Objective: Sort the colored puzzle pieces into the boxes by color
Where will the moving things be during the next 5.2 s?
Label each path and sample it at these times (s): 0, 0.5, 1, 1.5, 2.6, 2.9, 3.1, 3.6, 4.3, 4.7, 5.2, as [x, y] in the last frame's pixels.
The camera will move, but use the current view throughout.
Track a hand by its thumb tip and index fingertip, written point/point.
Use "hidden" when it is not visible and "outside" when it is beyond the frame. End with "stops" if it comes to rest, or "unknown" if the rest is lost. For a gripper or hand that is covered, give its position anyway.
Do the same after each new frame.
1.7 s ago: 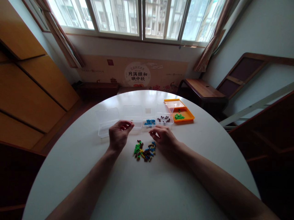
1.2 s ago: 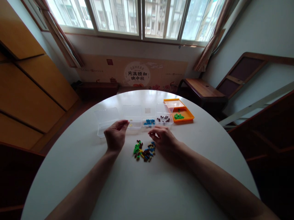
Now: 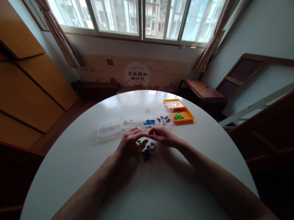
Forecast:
small pale yellow piece: [148, 135] [143, 131] [132, 122] hidden hidden hidden hidden hidden hidden hidden hidden
small pale yellow piece: hidden hidden hidden hidden [148, 134] [147, 134] [142, 129] [133, 122] hidden hidden hidden
left hand: [147, 140]/[149, 139] [142, 130]/[142, 132] [131, 123]/[133, 121] [136, 127]/[138, 126] [146, 135]/[148, 134] [146, 135]/[147, 135] [141, 129]/[141, 131] [132, 122]/[131, 124] [137, 128]/[137, 131] [136, 131]/[140, 130] [142, 134]/[142, 135]
right hand: [149, 137]/[149, 138] [148, 136]/[147, 135] [149, 138]/[147, 137] [151, 143]/[147, 145] [147, 134]/[148, 136] [147, 134]/[148, 135] [149, 133]/[149, 134] [149, 134]/[149, 135] [143, 152]/[143, 153] [145, 137]/[146, 139] [146, 133]/[147, 136]

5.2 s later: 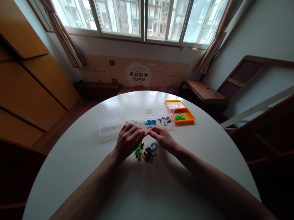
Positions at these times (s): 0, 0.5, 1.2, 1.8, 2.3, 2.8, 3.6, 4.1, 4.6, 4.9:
yellow puzzle piece: hidden hidden hidden hidden [145, 138] [145, 137] [120, 126] hidden hidden hidden
left hand: [144, 134]/[144, 135] [111, 116]/[109, 119] [136, 140]/[138, 142] [135, 141]/[134, 144] [138, 139]/[139, 139] [144, 137]/[142, 139] [120, 117]/[118, 118] [134, 125]/[134, 126] [144, 138]/[144, 137] [148, 137]/[145, 138]
right hand: [148, 132]/[148, 135] [151, 133]/[151, 134] [149, 138]/[148, 137] [146, 155]/[142, 156] [146, 139]/[147, 141] [147, 136]/[147, 138] [149, 142]/[147, 140] [147, 152]/[145, 152] [147, 136]/[148, 138] [146, 137]/[147, 139]

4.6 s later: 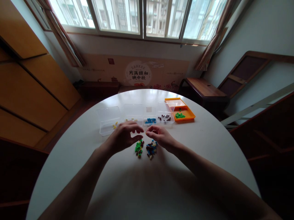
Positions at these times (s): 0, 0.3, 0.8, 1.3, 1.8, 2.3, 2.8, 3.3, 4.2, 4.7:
yellow puzzle piece: [146, 133] [145, 133] [133, 121] [117, 117] hidden hidden hidden hidden hidden hidden
yellow puzzle piece: hidden hidden hidden hidden hidden [147, 130] [146, 130] [119, 116] hidden hidden
left hand: [142, 136]/[143, 134] [146, 134]/[144, 135] [132, 122]/[132, 123] [116, 116]/[116, 116] [125, 118]/[126, 119] [147, 132]/[147, 133] [146, 132]/[145, 133] [118, 115]/[118, 116] [119, 115]/[119, 116] [121, 116]/[121, 116]
right hand: [145, 134]/[147, 135] [144, 134]/[146, 136] [145, 140]/[142, 139] [146, 148]/[143, 150] [145, 144]/[144, 146] [145, 131]/[147, 133] [146, 131]/[145, 132] [145, 142]/[140, 141] [145, 145]/[141, 143] [146, 143]/[144, 145]

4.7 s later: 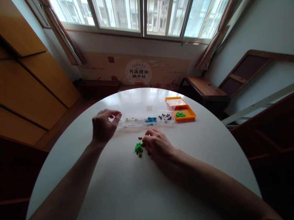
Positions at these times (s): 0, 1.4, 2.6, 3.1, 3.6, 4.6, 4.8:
yellow puzzle piece: hidden hidden hidden hidden [141, 138] [134, 120] [117, 113]
left hand: [120, 114]/[120, 115] [144, 134]/[142, 135] [121, 115]/[121, 115] [123, 116]/[124, 116] [132, 121]/[133, 121] [133, 121]/[133, 122] [117, 113]/[117, 112]
right hand: [145, 142]/[143, 144] [143, 134]/[142, 134] [143, 145]/[141, 142] [144, 147]/[142, 150] [142, 138]/[142, 140] [145, 132]/[144, 130] [144, 136]/[143, 133]

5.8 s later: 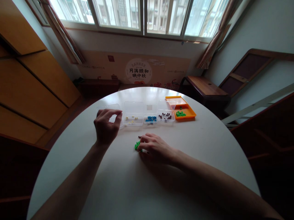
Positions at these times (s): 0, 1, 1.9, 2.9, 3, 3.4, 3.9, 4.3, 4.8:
yellow puzzle piece: [141, 145] [144, 129] hidden hidden hidden hidden hidden hidden hidden
yellow puzzle piece: hidden hidden hidden hidden hidden [147, 127] [138, 121] [118, 114] hidden
left hand: [121, 114]/[122, 114] [144, 130]/[144, 130] [114, 112]/[112, 112] [128, 117]/[128, 118] [132, 119]/[131, 121] [147, 131]/[146, 130] [137, 122]/[137, 123] [116, 114]/[116, 115] [119, 115]/[120, 114]
right hand: [142, 153]/[140, 153] [144, 129]/[142, 130] [154, 144]/[149, 146] [147, 147]/[146, 147] [146, 145]/[144, 145] [147, 129]/[149, 131] [146, 131]/[143, 129] [145, 137]/[141, 134] [144, 139]/[140, 140]

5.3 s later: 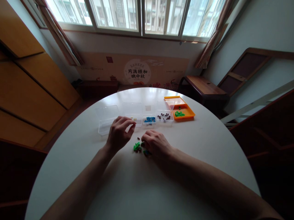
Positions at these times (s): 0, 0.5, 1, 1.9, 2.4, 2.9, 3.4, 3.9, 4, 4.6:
brown puzzle piece: hidden hidden [143, 135] [162, 117] hidden hidden hidden hidden hidden hidden
left hand: [133, 125]/[135, 126] [137, 138]/[138, 139] [141, 135]/[140, 138] [143, 139]/[144, 139] [140, 141]/[144, 141] [144, 140]/[144, 142] [148, 142]/[146, 144] [149, 136]/[149, 138] [150, 137]/[149, 140] [149, 137]/[144, 139]
right hand: [144, 142]/[143, 143] [145, 142]/[142, 140] [147, 139]/[144, 137] [163, 118]/[162, 118] [166, 115]/[165, 116] [157, 125]/[155, 125] [157, 126]/[155, 127] [151, 135]/[149, 137] [151, 136]/[149, 139] [151, 137]/[148, 140]

